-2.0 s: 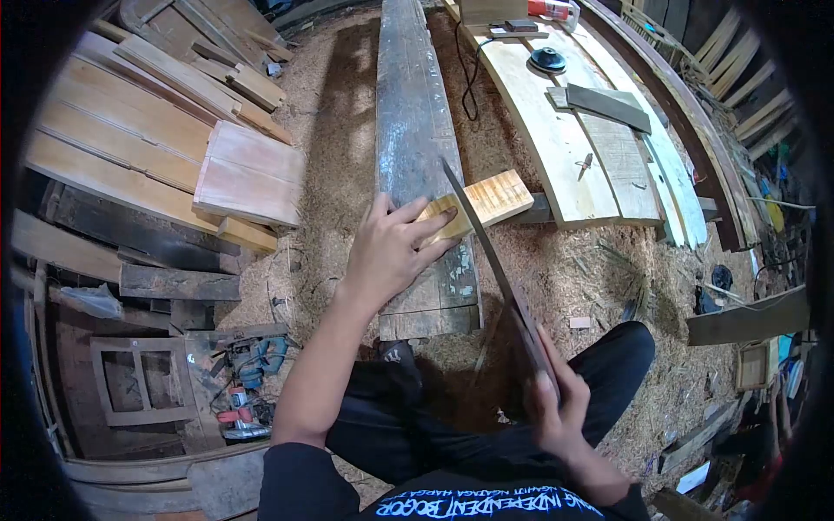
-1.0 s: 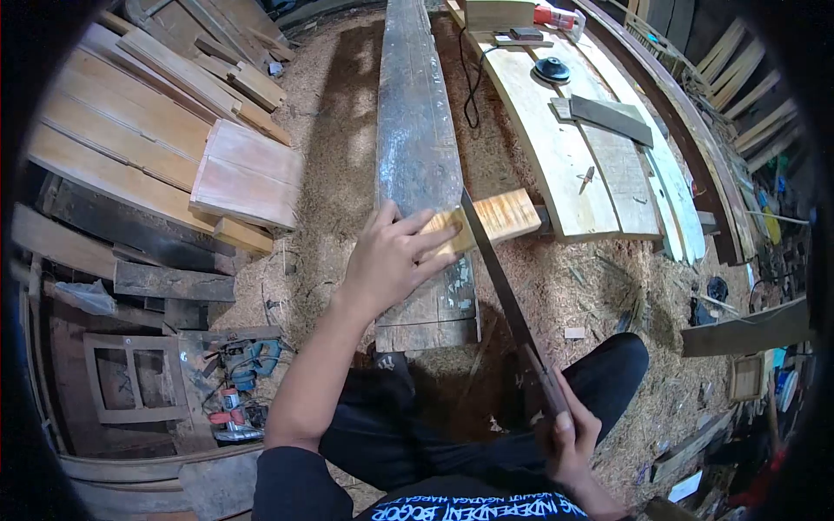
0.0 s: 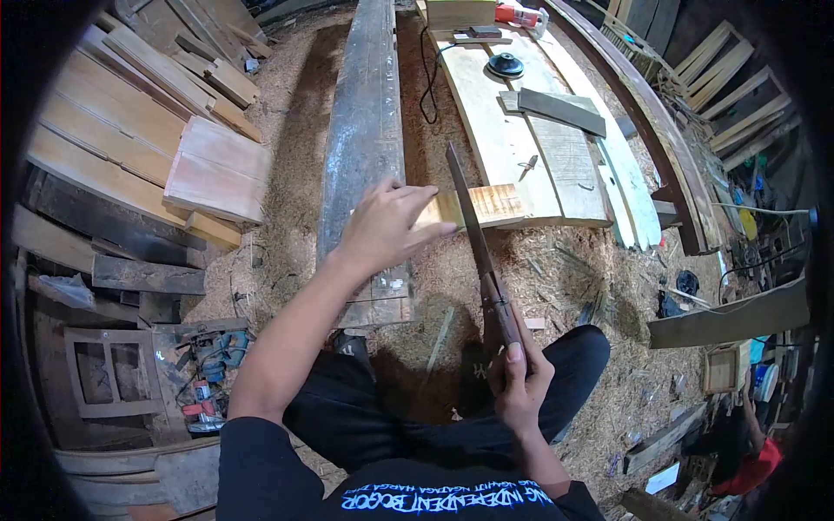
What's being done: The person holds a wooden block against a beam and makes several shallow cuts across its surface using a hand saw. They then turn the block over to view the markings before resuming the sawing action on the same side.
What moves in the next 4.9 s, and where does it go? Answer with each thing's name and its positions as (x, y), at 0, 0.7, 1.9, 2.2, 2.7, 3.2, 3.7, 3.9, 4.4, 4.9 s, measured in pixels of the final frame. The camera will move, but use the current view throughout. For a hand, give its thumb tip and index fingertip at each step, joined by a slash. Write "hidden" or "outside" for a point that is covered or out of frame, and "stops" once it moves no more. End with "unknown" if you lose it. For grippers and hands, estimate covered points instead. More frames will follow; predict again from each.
light wooden block: (450, 210) (448, 211) (451, 213) (458, 195) (462, 212) (460, 213) (435, 226) (408, 237) (374, 249) (361, 260)
hand saw: (485, 266) (484, 275) (534, 256) (600, 235) (536, 165) (537, 160) (512, 172) (491, 177) (521, 200) (411, 302)
left hand: (445, 217)/(433, 188) (434, 179)/(414, 203) (444, 174)/(421, 204) (441, 156)/(423, 179) (447, 171)/(418, 190) (438, 166)/(416, 188) (417, 257)/(418, 199) (377, 264)/(384, 209) (355, 272)/(343, 232) (350, 293)/(337, 250)
right hand: (515, 342)/(515, 308) (504, 344)/(507, 310) (553, 353)/(557, 301) (599, 295)/(606, 263) (533, 220)/(540, 199) (532, 223)/(537, 201) (519, 199)/(518, 181) (495, 208)/(488, 189) (534, 255)/(549, 213) (472, 374)/(465, 323)

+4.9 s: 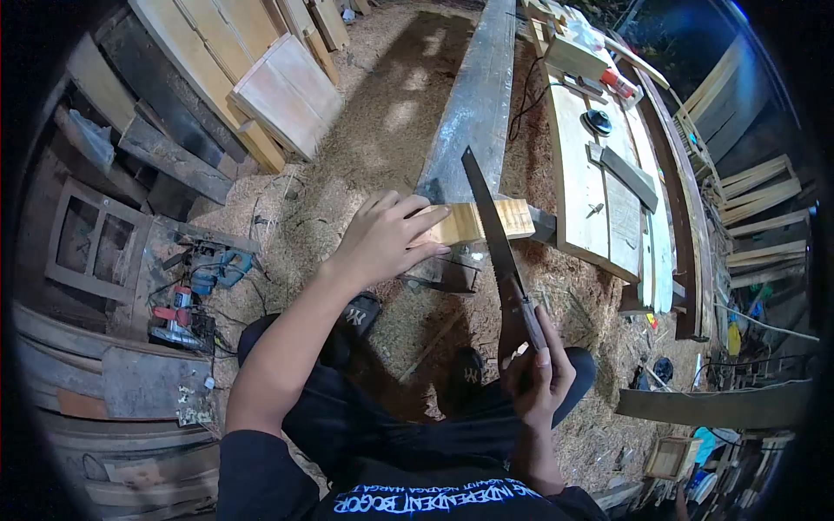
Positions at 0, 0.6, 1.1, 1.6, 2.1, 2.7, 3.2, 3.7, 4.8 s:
light wooden block: (463, 223) (462, 221) (468, 219) (466, 222) (464, 203) (465, 199) (471, 197) stops
hand saw: (507, 274) (492, 279) (496, 273) (492, 267) (498, 238) (498, 245) (507, 281) (502, 263) (502, 246)
left hand: (439, 248)/(444, 205) (442, 243)/(444, 201) (450, 237)/(453, 211) (446, 237)/(449, 219) (448, 220)/(453, 200) (445, 215)/(454, 196) (451, 214)/(459, 196) stops
right hand: (547, 347)/(538, 307) (514, 356)/(517, 323) (524, 349)/(522, 311) (510, 340)/(515, 305) (529, 308)/(532, 296) (506, 320)/(508, 311) (548, 367)/(515, 386) (536, 338)/(508, 364) (531, 322)/(503, 352)

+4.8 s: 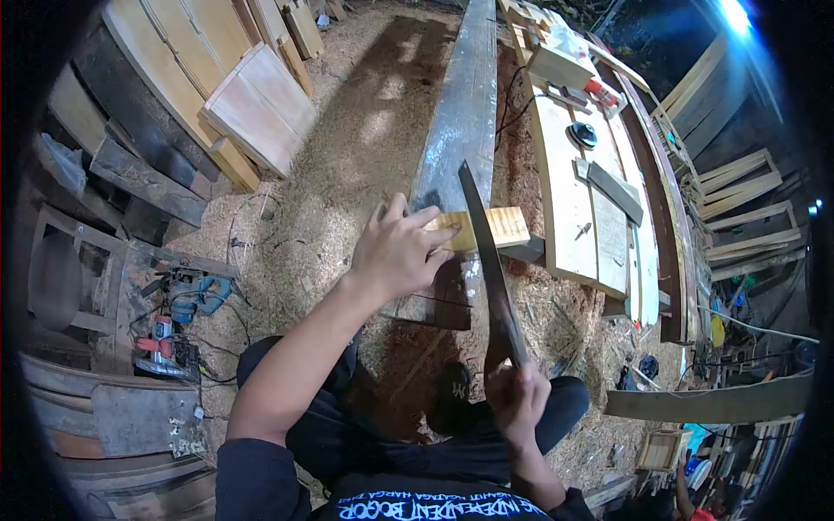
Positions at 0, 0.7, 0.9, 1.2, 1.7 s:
hand saw: (496, 284) (497, 311) (493, 279) (497, 299) (499, 287)
right hand: (529, 362)/(500, 388) (532, 396)/(504, 419) (521, 353)/(498, 381) (529, 380)/(502, 406) (531, 368)/(506, 394)

